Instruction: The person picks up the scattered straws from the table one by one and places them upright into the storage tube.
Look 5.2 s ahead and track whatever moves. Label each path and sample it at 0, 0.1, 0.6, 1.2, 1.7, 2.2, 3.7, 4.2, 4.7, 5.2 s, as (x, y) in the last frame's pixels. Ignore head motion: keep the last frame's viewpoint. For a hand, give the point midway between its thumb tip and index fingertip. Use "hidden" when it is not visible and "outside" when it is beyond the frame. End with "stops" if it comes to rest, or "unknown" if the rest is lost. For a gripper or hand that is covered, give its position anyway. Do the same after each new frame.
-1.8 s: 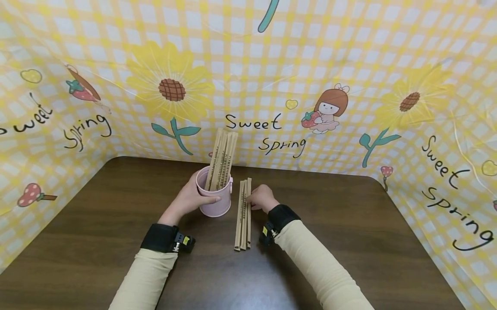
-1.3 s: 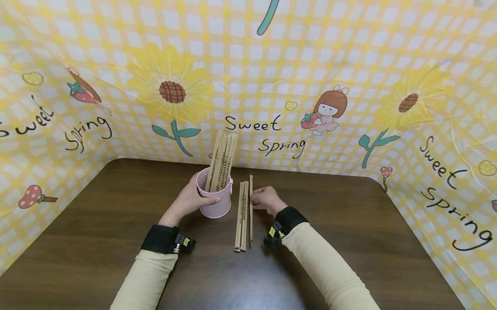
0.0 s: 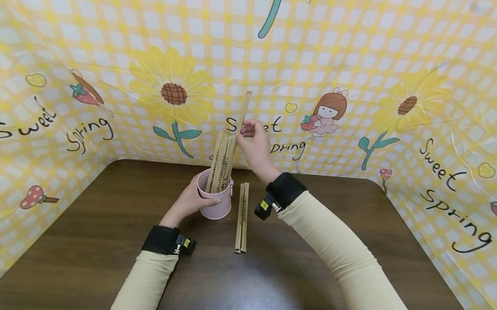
straw in brown paper wrapper: (237, 138) (234, 144) (227, 166) (225, 167) hidden hidden hidden hidden hidden hidden
straw in brown paper wrapper: (245, 217) (245, 217) (245, 217) (245, 217) (245, 217) (245, 217) (249, 216) (258, 192) (239, 148) (231, 164)
right hand: (233, 130) (230, 136) (226, 156) (220, 166) (223, 164) (243, 179) (240, 202) (244, 171) (238, 125) (227, 148)

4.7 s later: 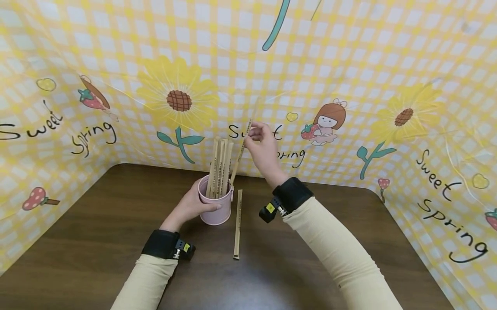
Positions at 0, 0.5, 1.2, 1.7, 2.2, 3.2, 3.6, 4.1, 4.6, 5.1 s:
straw in brown paper wrapper: (241, 154) (232, 170) (227, 170) (227, 171) hidden hidden hidden hidden hidden hidden
straw in brown paper wrapper: (238, 224) (238, 224) (238, 224) (238, 224) (238, 224) (240, 223) (240, 220) (252, 180) (240, 150) (234, 168)
right hand: (240, 131) (229, 154) (222, 168) (225, 168) (233, 195) (233, 207) (232, 203) (248, 160) (238, 138) (230, 159)

